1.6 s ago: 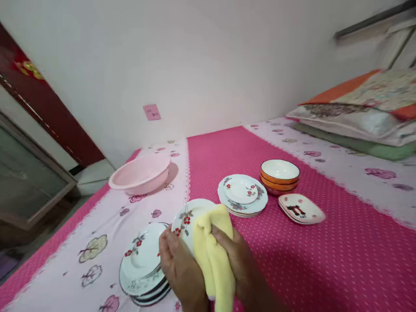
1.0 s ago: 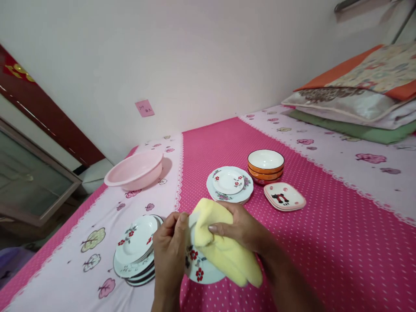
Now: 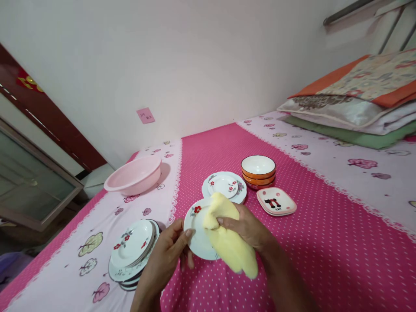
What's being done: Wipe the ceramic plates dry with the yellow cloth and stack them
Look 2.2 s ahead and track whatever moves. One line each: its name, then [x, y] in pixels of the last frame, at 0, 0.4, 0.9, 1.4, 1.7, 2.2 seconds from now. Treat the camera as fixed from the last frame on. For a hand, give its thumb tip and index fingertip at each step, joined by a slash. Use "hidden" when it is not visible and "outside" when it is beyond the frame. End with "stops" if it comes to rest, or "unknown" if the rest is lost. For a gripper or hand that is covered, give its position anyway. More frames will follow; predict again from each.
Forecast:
yellow cloth: [228, 234] [221, 215] [203, 264] [192, 247] [195, 241] [201, 242]
small white plate with red flowers: [208, 229] [210, 204] [174, 203] [206, 190] [220, 184] [219, 184]
left hand: [195, 227]/[195, 237] [202, 215]/[201, 215] [171, 212]/[166, 225] unknown
right hand: [216, 218]/[212, 209] [219, 195]/[216, 196] [199, 265]/[200, 253] [204, 282]/[199, 245] [206, 275]/[203, 245] [209, 265]/[208, 242]

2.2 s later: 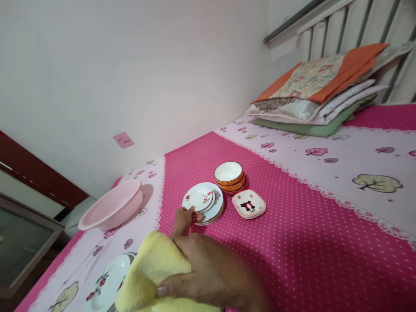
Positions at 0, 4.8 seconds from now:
yellow cloth: [155, 276] [180, 265]
right hand: [157, 301]/[167, 273] [182, 247]/[185, 248]

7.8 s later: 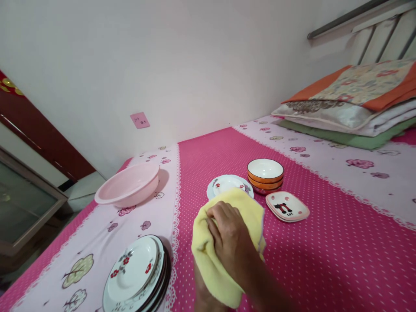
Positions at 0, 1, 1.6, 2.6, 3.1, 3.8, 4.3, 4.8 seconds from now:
yellow cloth: [224, 243] [200, 226] [236, 212] [223, 263] [202, 244] [207, 236] [228, 246] [196, 234]
small white plate with red flowers: hidden [185, 229] [209, 240] [207, 265] [183, 231] [190, 232] [207, 252] [178, 229]
left hand: [206, 224]/[216, 223] [170, 226]/[185, 219] [201, 232]/[201, 227] [209, 238]/[203, 224] unknown
right hand: [212, 217]/[208, 225] [200, 270]/[175, 255] [238, 207]/[233, 202] [213, 243]/[212, 231] [199, 224]/[198, 210] [205, 222]/[201, 207] [220, 229]/[212, 213] [199, 220]/[194, 214]

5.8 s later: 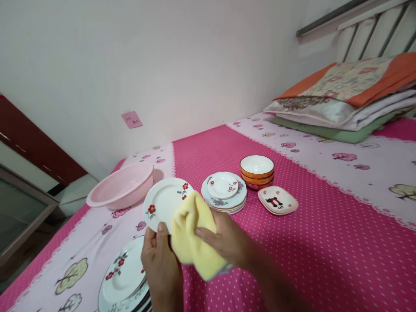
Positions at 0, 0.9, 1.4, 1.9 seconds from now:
yellow cloth: [195, 236] [217, 236] [236, 265] [213, 261]
small white plate with red flowers: [168, 206] [208, 214] [184, 215] hidden
left hand: [166, 219]/[169, 223] [200, 220]/[202, 227] [181, 219]/[178, 227] unknown
right hand: [194, 230]/[194, 213] [219, 226]/[207, 213] [227, 242]/[226, 238] [223, 265]/[221, 249]

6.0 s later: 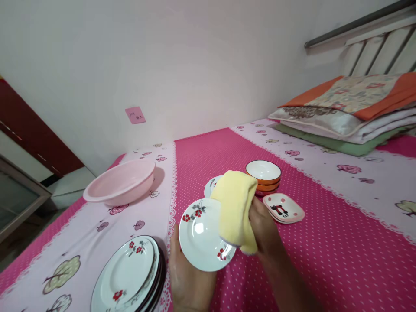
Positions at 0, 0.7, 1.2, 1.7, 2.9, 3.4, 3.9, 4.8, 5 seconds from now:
yellow cloth: [236, 208] [209, 208] [239, 218] [208, 232] [194, 265] [211, 235] [189, 264] [222, 210] [217, 240]
small white plate with red flowers: [207, 235] [197, 238] [190, 238] hidden [195, 236] [195, 239] [205, 234] [214, 248] [212, 253]
left hand: [181, 223]/[194, 211] [177, 227]/[187, 213] [170, 227]/[177, 216] [176, 249]/[181, 231] [173, 227]/[189, 224] [171, 229]/[183, 216] [180, 241]/[188, 227] [205, 231]/[207, 227] [209, 235]/[208, 224]
right hand: [236, 196]/[228, 189] [212, 209]/[208, 205] [234, 200]/[237, 201] [189, 258]/[172, 249] [206, 261]/[189, 261] [217, 233]/[206, 229] [197, 254]/[182, 250] [225, 213]/[220, 212] [215, 232]/[211, 215]

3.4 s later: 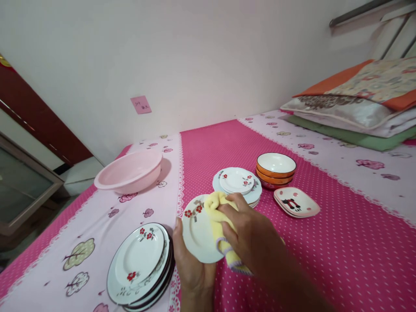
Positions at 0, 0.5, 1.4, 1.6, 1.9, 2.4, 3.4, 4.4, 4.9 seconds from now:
yellow cloth: [222, 225] [201, 252] [236, 201] [232, 231] [240, 251] [229, 234] [227, 230] [251, 232] [238, 231]
small white plate with red flowers: [207, 228] [216, 224] [226, 238] [224, 243] [226, 253] [210, 235] [210, 232] [233, 238] [203, 203]
left hand: [182, 218]/[194, 205] [191, 229]/[198, 216] [216, 221]/[218, 217] [222, 225]/[219, 215] [228, 233]/[223, 225] [199, 215]/[194, 215] [191, 215]/[197, 224] [217, 225]/[214, 241] [190, 211]/[189, 219]
right hand: [229, 224]/[218, 219] [209, 243]/[194, 239] [241, 204]/[234, 203] [230, 223]/[224, 206] [228, 236]/[227, 225] [216, 222]/[213, 210] [217, 218]/[210, 210] [242, 219]/[229, 210] [234, 232]/[216, 210]

